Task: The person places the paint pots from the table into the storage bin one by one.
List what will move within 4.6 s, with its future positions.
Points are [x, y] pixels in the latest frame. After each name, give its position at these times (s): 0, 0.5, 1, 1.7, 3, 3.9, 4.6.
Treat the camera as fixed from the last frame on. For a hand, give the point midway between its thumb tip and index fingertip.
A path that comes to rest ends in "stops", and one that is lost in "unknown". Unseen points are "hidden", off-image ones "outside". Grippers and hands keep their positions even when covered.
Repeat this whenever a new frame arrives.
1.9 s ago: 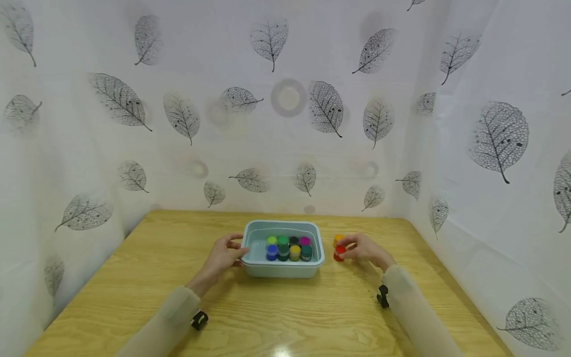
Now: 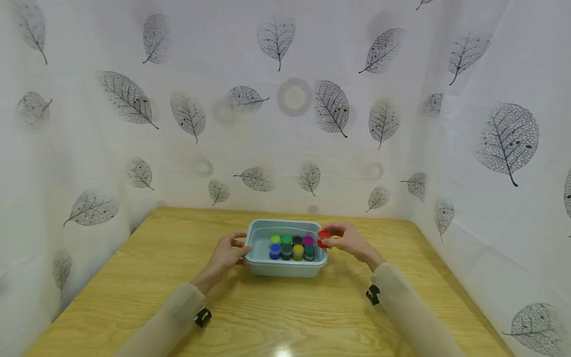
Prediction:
red paint pot: [323, 239] [313, 239] [300, 241] [283, 243] [266, 241] stops
right hand: [320, 239] [311, 240] [296, 242] [279, 243] [262, 242] stops

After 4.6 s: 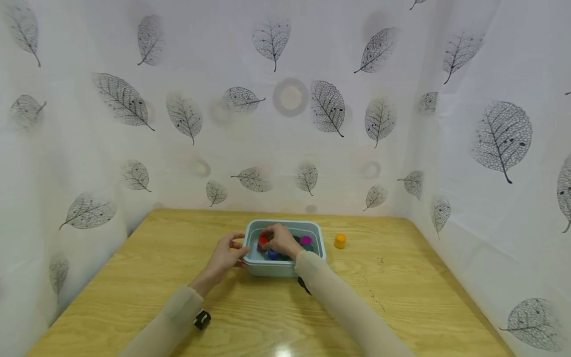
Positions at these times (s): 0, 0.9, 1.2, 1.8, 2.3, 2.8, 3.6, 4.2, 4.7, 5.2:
right hand: [260, 242] [261, 242] [260, 238] [270, 236] [291, 230] [312, 225] [334, 230] [338, 237] [337, 239] [332, 229]

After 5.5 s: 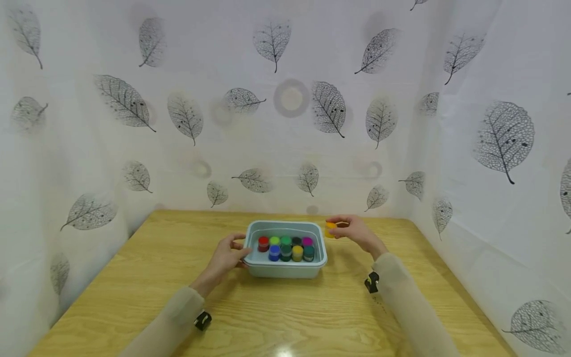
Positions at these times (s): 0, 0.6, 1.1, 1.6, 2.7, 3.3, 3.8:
orange paint pot: [331, 229] [321, 230] [303, 235] [288, 241] [264, 252] stops
right hand: [327, 227] [317, 228] [299, 234] [283, 239] [260, 252] stops

